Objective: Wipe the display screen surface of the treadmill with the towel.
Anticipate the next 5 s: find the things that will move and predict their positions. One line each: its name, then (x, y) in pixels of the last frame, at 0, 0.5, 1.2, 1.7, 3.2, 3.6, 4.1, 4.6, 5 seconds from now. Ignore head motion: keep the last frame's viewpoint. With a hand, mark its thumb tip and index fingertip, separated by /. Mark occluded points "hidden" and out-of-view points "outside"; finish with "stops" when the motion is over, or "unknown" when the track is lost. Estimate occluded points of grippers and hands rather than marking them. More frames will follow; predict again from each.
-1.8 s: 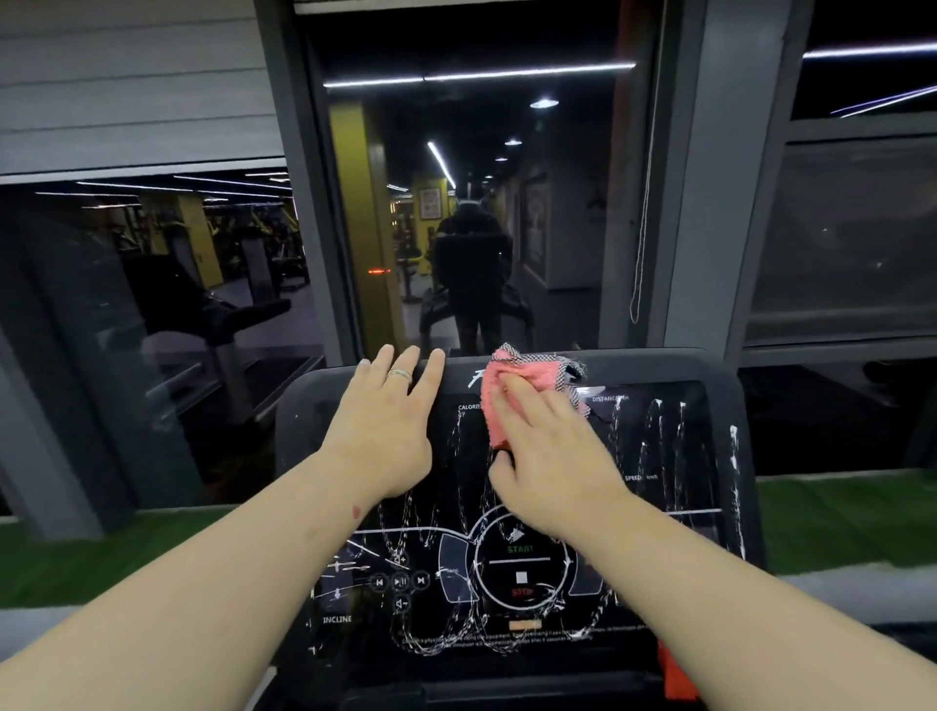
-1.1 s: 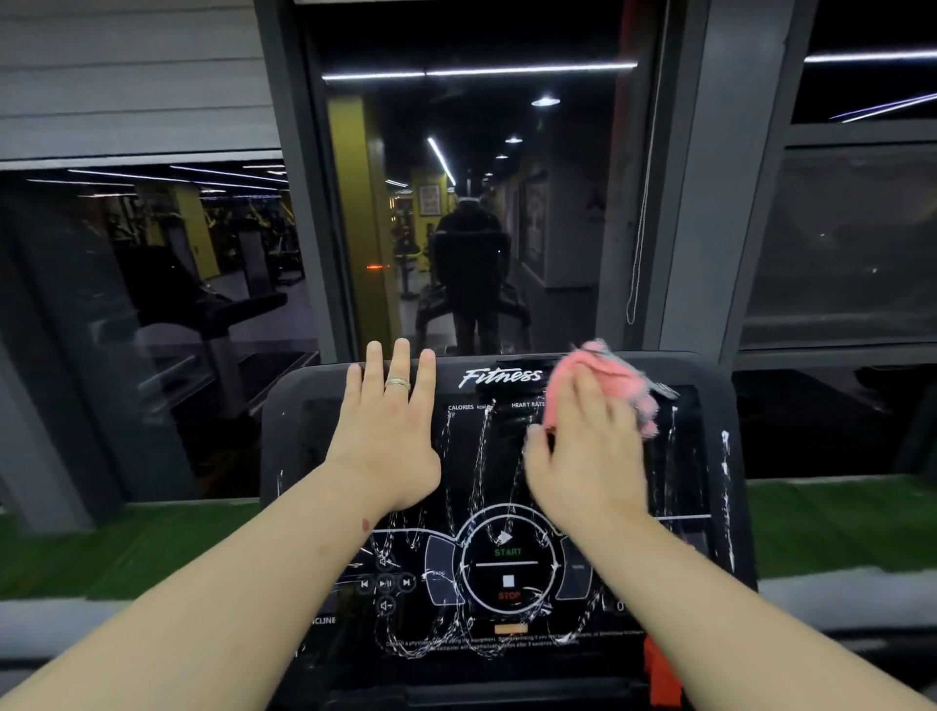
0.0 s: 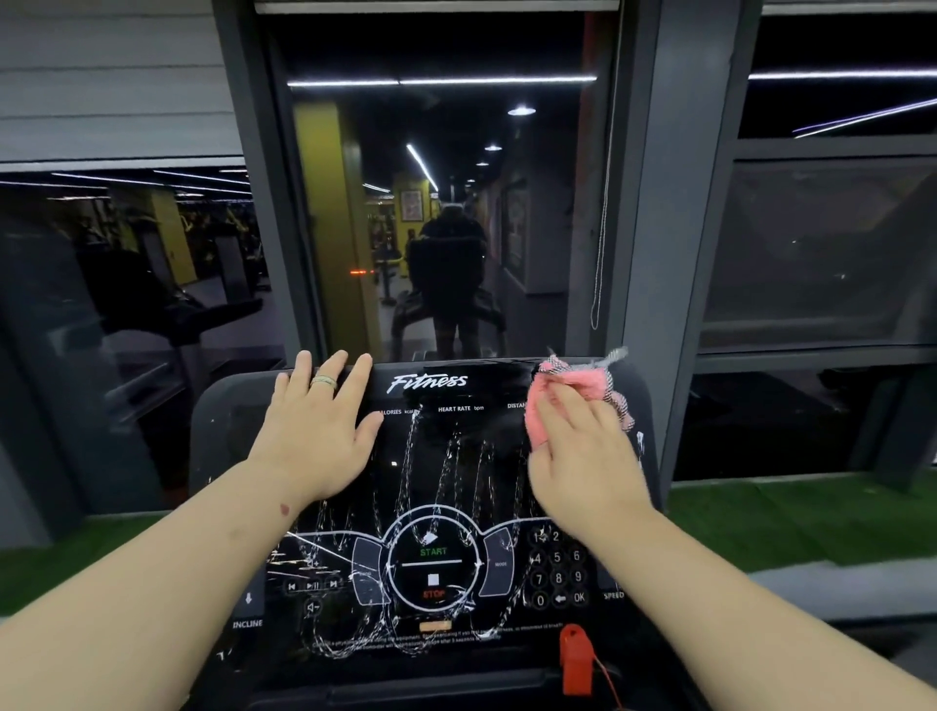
pink towel: (575, 391) (522, 396) (568, 390) (564, 419) (503, 402) (489, 422) (453, 388) (442, 396) (433, 421)
left hand: (376, 409)/(360, 354) (379, 413)/(358, 359) (383, 411)/(358, 353) (383, 412)/(356, 356) (355, 437)/(361, 351) (355, 438)/(361, 352) (343, 436)/(362, 352) (331, 435)/(358, 351) (330, 436)/(356, 352)
right hand: (551, 445)/(549, 401) (524, 465)/(492, 416) (578, 459)/(541, 419) (598, 466)/(557, 452) (485, 449)/(489, 450) (503, 462)/(461, 458) (474, 430)/(431, 416) (454, 455)/(404, 425) (444, 483)/(396, 462)

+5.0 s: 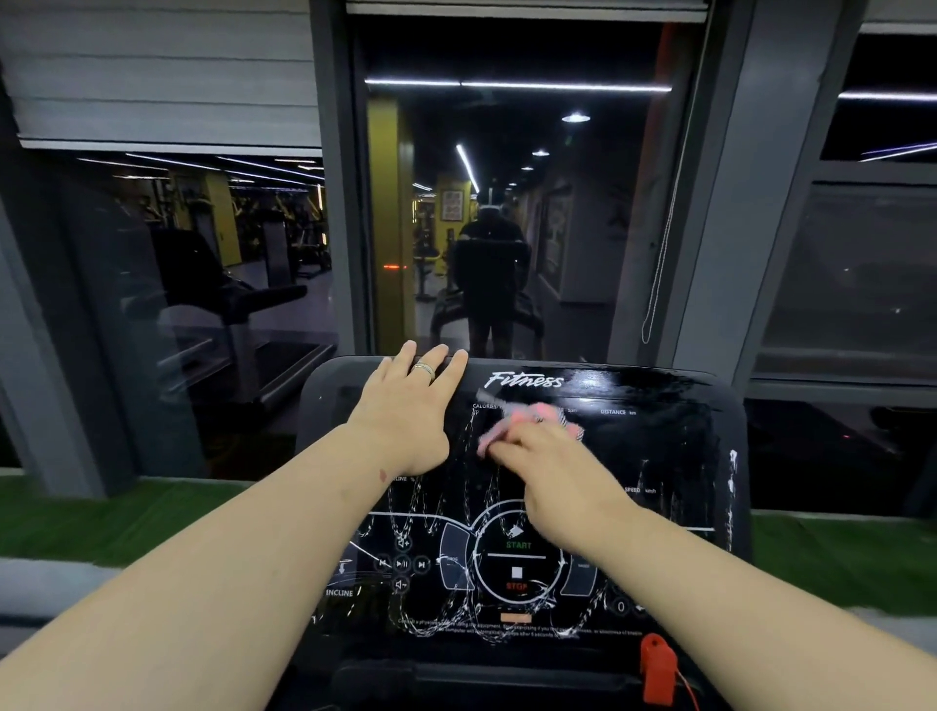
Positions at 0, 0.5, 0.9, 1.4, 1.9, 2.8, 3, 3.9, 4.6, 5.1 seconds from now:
pink towel: (527, 419) (507, 451) (512, 454) (536, 393) (547, 445) (587, 430) (582, 432) (563, 425) (533, 451) (501, 449)
right hand: (537, 481)/(488, 455) (529, 483)/(484, 479) (532, 486)/(488, 483) (561, 436)/(515, 422) (536, 404)/(524, 392) (572, 387)/(567, 373) (573, 413)/(552, 388) (601, 452)/(594, 449) (578, 474)/(528, 453) (512, 512)/(516, 501)

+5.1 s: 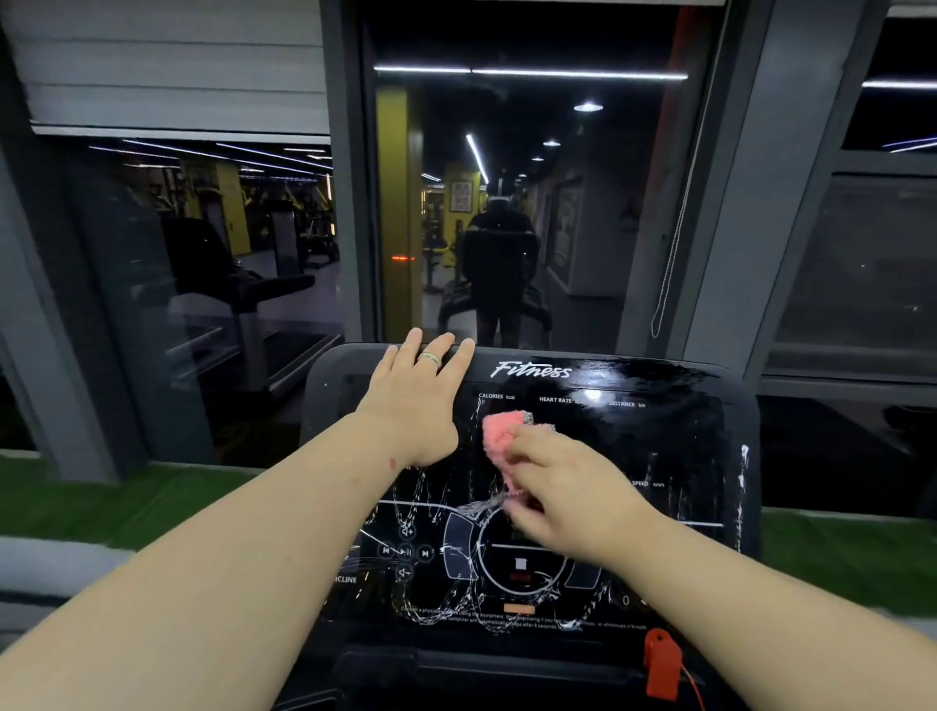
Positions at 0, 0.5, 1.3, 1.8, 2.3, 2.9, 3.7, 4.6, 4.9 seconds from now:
pink towel: (505, 438) (484, 450) (466, 445) (465, 398) (462, 419) (489, 369) (544, 369) (627, 371) (614, 377)
left hand: (436, 417)/(464, 334) (431, 408)/(463, 333) (393, 402)/(425, 330) (392, 406)/(423, 333) (391, 409)/(425, 333) (387, 408)/(425, 332) (396, 410)/(423, 333) stops
right hand: (515, 501)/(519, 490) (533, 470)/(490, 476) (517, 455)/(469, 453) (507, 417)/(470, 397) (498, 444)/(457, 439) (521, 389)/(492, 378) (575, 395)/(540, 385) (662, 409)/(614, 380) (645, 409)/(600, 389)

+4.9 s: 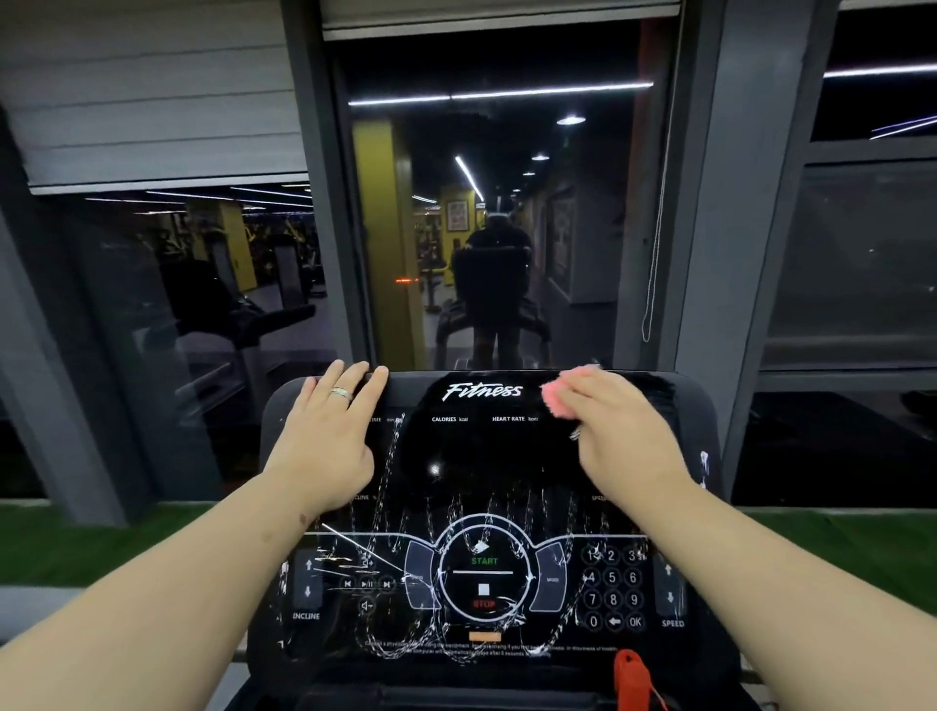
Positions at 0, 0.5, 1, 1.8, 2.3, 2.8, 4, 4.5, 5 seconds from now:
pink towel: (562, 393) (450, 401) (391, 452) (391, 426) (383, 470) (386, 431) (354, 424) (339, 459) (342, 495)
left hand: (353, 438)/(375, 363) (333, 422)/(374, 361) (336, 389)/(361, 365) (339, 390)/(357, 364) (340, 390)/(358, 362) (339, 392)/(357, 365) (312, 400)/(335, 364) (313, 391)/(346, 360) (316, 385)/(347, 356)
right hand: (595, 423)/(550, 406) (488, 424)/(454, 416) (430, 472)/(400, 478) (422, 440)/(394, 442) (426, 491)/(392, 488) (417, 445)/(382, 446) (382, 436)/(358, 443) (385, 481)/(340, 476) (388, 503)/(344, 502)

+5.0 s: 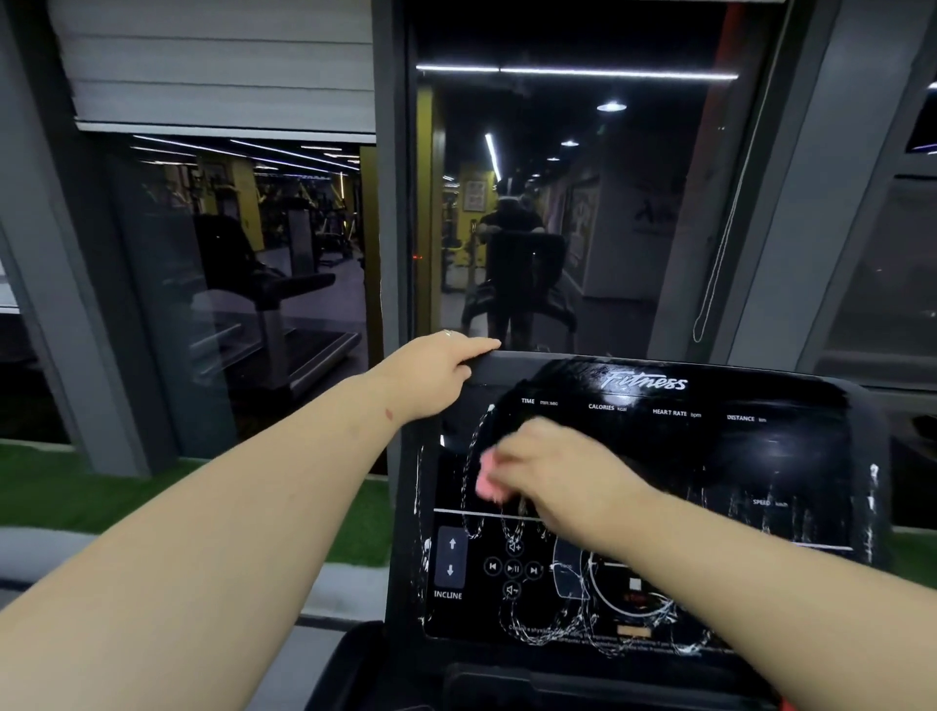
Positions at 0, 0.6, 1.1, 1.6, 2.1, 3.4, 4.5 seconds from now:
pink towel: (492, 476) (484, 480) (496, 414) (481, 465) (530, 402) (527, 440) (537, 367)
left hand: (464, 360)/(493, 332) (461, 362)/(494, 335) (462, 362)/(494, 335) (460, 363)/(493, 337) (519, 414)/(541, 383) (505, 458)/(511, 456) (529, 389)/(549, 351)
right hand: (542, 489)/(496, 484) (521, 489)/(488, 503) (544, 435)/(504, 442) (522, 485)/(482, 488) (555, 444)/(534, 429) (617, 363)/(627, 382) (614, 365)/(619, 378)

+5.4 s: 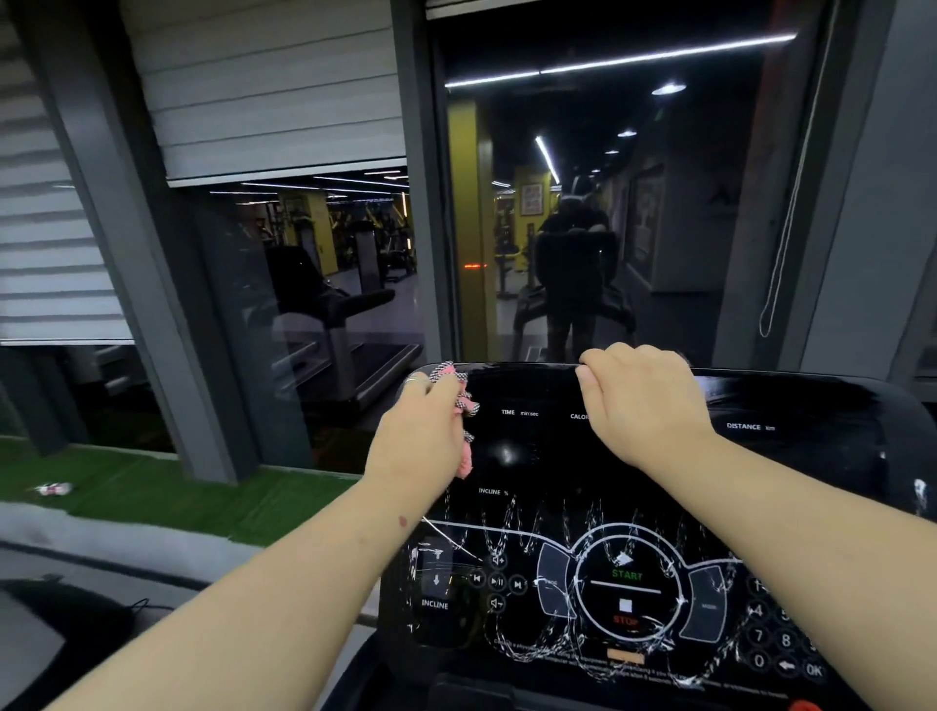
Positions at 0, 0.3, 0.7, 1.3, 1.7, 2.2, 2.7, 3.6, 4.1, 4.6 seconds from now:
pink towel: (458, 413) (487, 422) (479, 445) (449, 438) (438, 440) (435, 451) (455, 495) (452, 460) (505, 484) (526, 515)
left hand: (448, 416)/(463, 389) (475, 417)/(487, 386) (467, 435)/(479, 406) (433, 431)/(440, 407) (418, 438)/(432, 414) (412, 450)/(432, 436) (430, 513)/(461, 482) (431, 459)/(448, 439) (477, 512)/(511, 491) (489, 537)/(523, 531)
right hand: (590, 364)/(604, 383) (573, 362)/(588, 384) stops

